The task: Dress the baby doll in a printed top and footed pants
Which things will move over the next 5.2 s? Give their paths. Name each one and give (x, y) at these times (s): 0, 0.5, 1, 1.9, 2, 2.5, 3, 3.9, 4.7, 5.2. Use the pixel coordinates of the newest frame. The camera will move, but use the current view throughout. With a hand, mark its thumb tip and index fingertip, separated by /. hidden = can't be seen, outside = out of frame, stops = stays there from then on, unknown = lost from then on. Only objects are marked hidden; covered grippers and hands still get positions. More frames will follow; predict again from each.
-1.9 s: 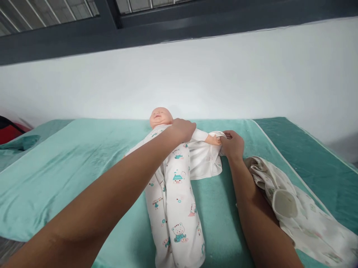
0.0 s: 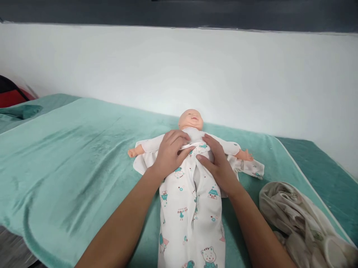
white pants with teal print: (191, 205) (194, 225) (194, 241) (176, 251) (178, 249) (177, 249) (177, 234) (176, 254) (179, 248) outside
left hand: (193, 147)/(186, 149) (193, 153)/(186, 155) (175, 165)/(167, 171) (172, 196)/(161, 183) (169, 193)/(159, 190) (167, 199)/(161, 188) (159, 197)/(160, 200) outside/(162, 219) (159, 245)/(157, 237) outside
right hand: (198, 156)/(201, 138) (197, 155)/(207, 163) (210, 168)/(221, 177) (194, 207)/(205, 193) (193, 207)/(209, 206) (194, 216)/(204, 209) (200, 212)/(203, 220) outside/(191, 238) (189, 259)/(193, 246) outside

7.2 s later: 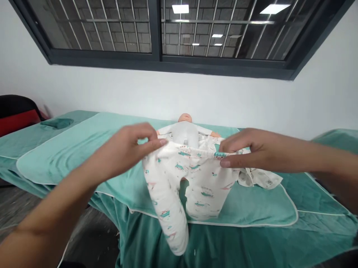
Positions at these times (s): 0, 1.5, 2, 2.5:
baby doll: (185, 134) (187, 134) (164, 125) (148, 122)
white pants with teal print: (186, 179) (165, 139) stops
left hand: (168, 144)/(154, 152) (184, 132)/(185, 136) (157, 119)/(161, 126) (139, 125)/(138, 128)
right hand: (223, 162)/(236, 166) (186, 119)/(189, 119) (166, 110)/(169, 112) (163, 114)/(165, 118)

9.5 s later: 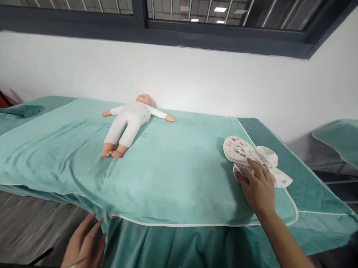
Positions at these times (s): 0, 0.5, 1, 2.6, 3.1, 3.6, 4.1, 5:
cream printed top: (268, 174) (241, 172) (190, 161) (189, 165) (190, 166) (180, 161) (168, 164) (193, 164)
cream printed footed pants: (243, 151) (222, 149) (180, 138) (279, 144) (257, 169) (287, 200) stops
right hand: (238, 171)/(238, 171) (223, 151)/(218, 153) (186, 165)/(182, 155) (288, 134)/(293, 132) (262, 167)/(262, 162) (206, 150)/(208, 134) (178, 164)/(171, 157) (212, 136)/(214, 134)

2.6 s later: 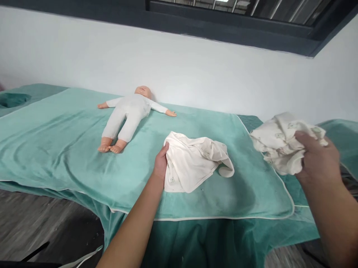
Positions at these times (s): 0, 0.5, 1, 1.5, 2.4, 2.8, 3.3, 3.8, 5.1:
cream printed top: (193, 162) (195, 163) (191, 160) (179, 162) (205, 163) (209, 143) (213, 153) (194, 157) (191, 143)
cream printed footed pants: (286, 143) (259, 166) stops
left hand: (170, 141)/(177, 139) (177, 144)/(180, 141) (190, 132)/(192, 126) (178, 128)/(177, 123) (176, 123)/(186, 115) (157, 105)/(165, 100) (144, 116)/(152, 109) (172, 136)/(176, 131) (181, 130)/(176, 126)
right hand: (296, 132)/(300, 131) (264, 165)/(263, 159) (213, 148)/(215, 130) (186, 162)/(177, 154) (223, 133)/(226, 131) (260, 116)/(253, 109) (271, 126)/(253, 122) (216, 134)/(211, 126) (198, 130)/(203, 124)

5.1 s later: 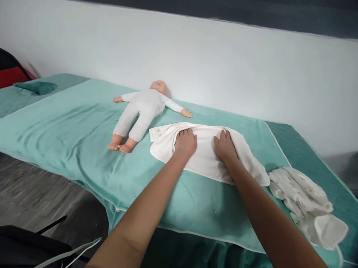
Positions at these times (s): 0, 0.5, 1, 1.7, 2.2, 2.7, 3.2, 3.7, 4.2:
left hand: (195, 135)/(190, 129) (122, 193)/(125, 180) (20, 250)/(14, 257) (15, 255)/outside unknown
right hand: (216, 137)/(222, 129) (205, 161)/(207, 149) (204, 165)/(205, 153) (204, 164)/(205, 154) (205, 164)/(205, 155) (202, 166)/(201, 157) (176, 163)/(174, 159) (168, 158)/(167, 160) (167, 159)/(163, 159)

